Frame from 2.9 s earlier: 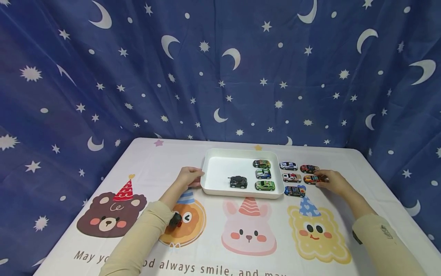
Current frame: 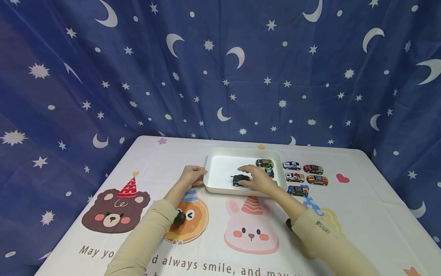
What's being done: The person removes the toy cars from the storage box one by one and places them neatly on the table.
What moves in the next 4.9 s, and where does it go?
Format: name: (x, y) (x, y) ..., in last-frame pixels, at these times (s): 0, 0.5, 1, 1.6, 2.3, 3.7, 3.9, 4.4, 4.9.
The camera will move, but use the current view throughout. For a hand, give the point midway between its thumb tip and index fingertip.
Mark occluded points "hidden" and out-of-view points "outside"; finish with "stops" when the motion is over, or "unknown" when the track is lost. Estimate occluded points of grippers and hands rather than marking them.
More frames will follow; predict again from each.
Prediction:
black toy tank: (240, 180) (241, 180) (241, 180) (243, 179) (253, 177) (280, 178) (284, 179) (299, 183) (312, 187)
right hand: (238, 176) (236, 180) (237, 179) (239, 178) (249, 176) (277, 179) (282, 179) (296, 182) (310, 186)

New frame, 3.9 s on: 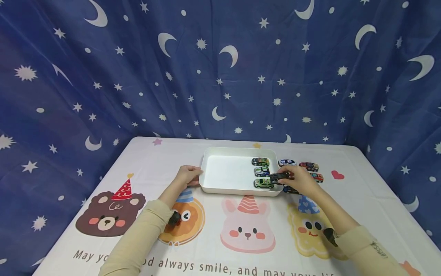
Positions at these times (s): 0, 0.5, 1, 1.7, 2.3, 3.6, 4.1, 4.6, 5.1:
black toy tank: (279, 178) (293, 181) (306, 185) (317, 188) stops
right hand: (277, 177) (291, 181) (305, 184) (315, 187) (313, 187) (302, 170) (290, 159) (272, 153) (262, 156)

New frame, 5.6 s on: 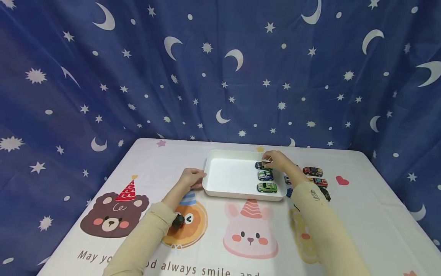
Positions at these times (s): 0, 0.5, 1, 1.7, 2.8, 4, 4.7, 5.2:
black and green toy car: (263, 166) (263, 165) (263, 165) (264, 159) (275, 163) (309, 169) (330, 172) (334, 174)
right hand: (262, 163) (262, 165) (263, 165) (263, 161) (274, 164) (308, 169) (327, 174) (333, 173)

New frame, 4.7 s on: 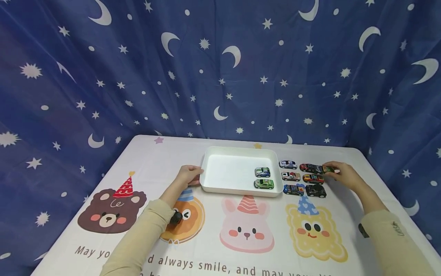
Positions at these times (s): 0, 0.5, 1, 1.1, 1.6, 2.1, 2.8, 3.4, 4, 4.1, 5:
right hand: (323, 171) (329, 170) (333, 172) (333, 172) (331, 172) (332, 171) (325, 168) (313, 165) (294, 166) (289, 167) (267, 176)

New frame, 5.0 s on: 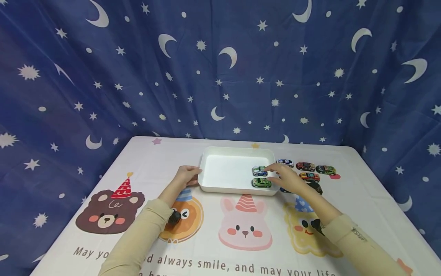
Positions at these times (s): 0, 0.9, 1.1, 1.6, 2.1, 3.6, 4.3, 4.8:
lime green toy car: (261, 182) (261, 182) (262, 182) (261, 181) (260, 181) (277, 180) (296, 179) (308, 179)
right hand: (265, 175) (261, 181) (261, 182) (260, 183) (260, 182) (276, 180) (294, 179) (306, 179)

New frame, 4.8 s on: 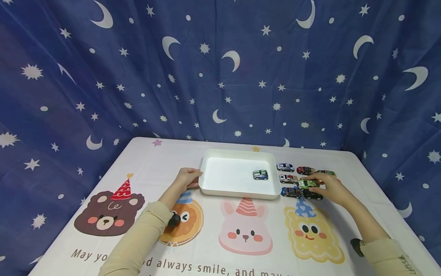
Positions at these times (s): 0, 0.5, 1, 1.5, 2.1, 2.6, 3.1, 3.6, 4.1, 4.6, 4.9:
lime green toy car: (309, 183) (320, 184) (328, 184) stops
right hand: (307, 183) (317, 186) (325, 184) (333, 184) (331, 184) (332, 184) (334, 183) (334, 181) (324, 177) (307, 173) (296, 170)

